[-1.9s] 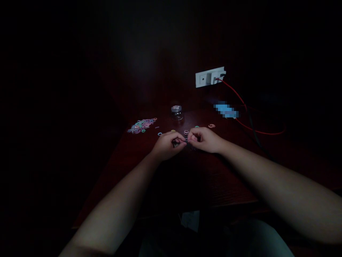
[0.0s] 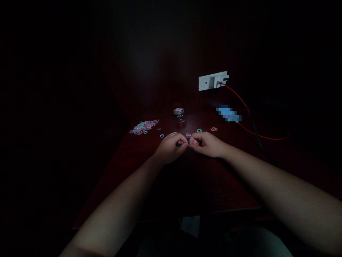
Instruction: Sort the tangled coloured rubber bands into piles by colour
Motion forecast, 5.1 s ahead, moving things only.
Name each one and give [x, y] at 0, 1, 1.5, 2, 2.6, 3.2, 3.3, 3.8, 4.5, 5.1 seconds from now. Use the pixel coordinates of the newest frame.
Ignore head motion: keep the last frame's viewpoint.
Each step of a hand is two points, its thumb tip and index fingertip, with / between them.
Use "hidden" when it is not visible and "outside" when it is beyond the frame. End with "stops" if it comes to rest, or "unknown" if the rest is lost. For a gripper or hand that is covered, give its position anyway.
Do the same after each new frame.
purple rubber band: [189, 146] [195, 141] hidden hidden hidden hidden hidden hidden hidden hidden
left hand: [187, 144]/[187, 145] [185, 142]/[185, 143] [185, 144]/[185, 145] [191, 151]/[191, 151] [191, 157]/[197, 152] [190, 153]/[193, 151] [190, 153]/[193, 151] [160, 130]/[160, 134] [156, 133]/[159, 130] [155, 134]/[157, 129]
right hand: [191, 147]/[194, 147] [196, 140]/[196, 141] [205, 143]/[204, 144] [207, 145]/[204, 146] [204, 148]/[202, 147] [203, 143]/[195, 147] [203, 143]/[194, 148] [201, 138]/[196, 139] [195, 139]/[194, 141] [195, 139]/[194, 141]

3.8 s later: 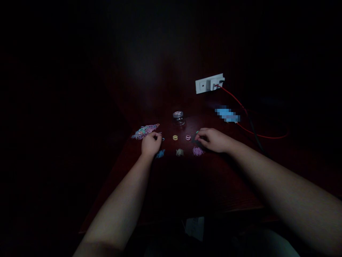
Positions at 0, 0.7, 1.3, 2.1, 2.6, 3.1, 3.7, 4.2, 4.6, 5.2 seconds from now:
purple rubber band: [160, 133] [160, 133] [160, 133] [179, 133] [195, 138] [190, 138] stops
left hand: [160, 135]/[161, 138] [157, 137]/[159, 134] [156, 139]/[158, 133] [174, 135]/[175, 133] [190, 137]/[188, 137] [188, 139]/[187, 138] [189, 140]/[190, 137] [190, 142]/[190, 138] [190, 142]/[193, 136] [191, 140]/[193, 138]
right hand: [200, 141]/[196, 142] [195, 142]/[193, 144] [195, 142]/[194, 144] [192, 139]/[193, 139] [194, 137]/[195, 139] [193, 139]/[194, 141] stops

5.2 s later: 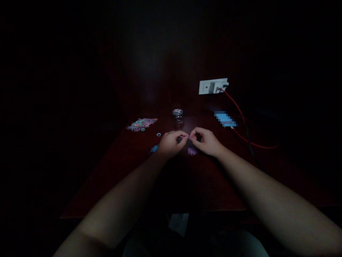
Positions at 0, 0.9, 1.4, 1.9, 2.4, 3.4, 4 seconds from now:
purple rubber band: [189, 137] [189, 138] [189, 138] [190, 137] [190, 137] [177, 130] [188, 138]
left hand: [187, 138]/[190, 137] [187, 138]/[188, 138] [186, 139]/[187, 139] [187, 139]/[188, 139] [188, 140]/[189, 139] [176, 129]/[176, 129] [187, 139]/[186, 139]

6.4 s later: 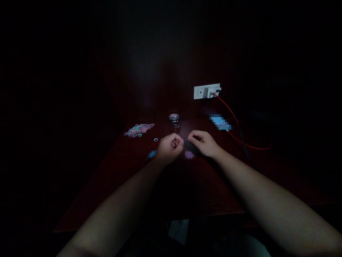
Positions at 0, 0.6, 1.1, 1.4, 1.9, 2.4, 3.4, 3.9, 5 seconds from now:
purple rubber band: [186, 140] [186, 140] [187, 144] [187, 147] [188, 149] [189, 151] hidden hidden hidden
left hand: [183, 143]/[183, 144] [182, 144]/[182, 144] [184, 146]/[184, 147] [183, 146]/[184, 145] [185, 146]/[185, 147] [183, 145]/[183, 145] [183, 150]/[187, 148] [185, 154]/[192, 153] [186, 155]/[191, 152]
right hand: [188, 138]/[189, 142] [188, 139]/[188, 139] [191, 143]/[188, 144] [190, 146]/[188, 146] [191, 147]/[188, 149] [193, 149]/[188, 150] [193, 148]/[189, 148] [194, 145]/[192, 146] [194, 153]/[194, 154]

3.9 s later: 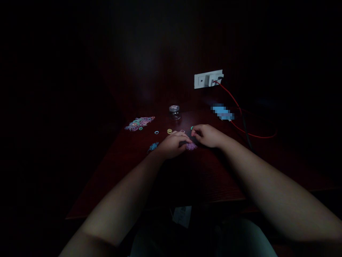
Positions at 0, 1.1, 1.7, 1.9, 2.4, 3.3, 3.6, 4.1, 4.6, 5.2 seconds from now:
green rubber band: [141, 128] [141, 128] [141, 128] [141, 128] [141, 128] [181, 128] [182, 132] [183, 137] stops
left hand: [186, 145]/[193, 144] [187, 146]/[192, 143] [168, 132]/[169, 127] [139, 133]/[139, 129] [145, 132]/[143, 129] [181, 128]/[177, 127] [182, 134]/[178, 134] [182, 138]/[180, 137] [185, 136]/[181, 134] [185, 137]/[183, 135]
right hand: [196, 136]/[193, 137] [196, 144]/[195, 145] [195, 138]/[194, 140] [195, 137]/[194, 138] [194, 132]/[193, 134] [189, 130]/[188, 127] [185, 134]/[184, 134] [186, 139]/[186, 139] [186, 138]/[187, 139] [185, 138]/[188, 136]

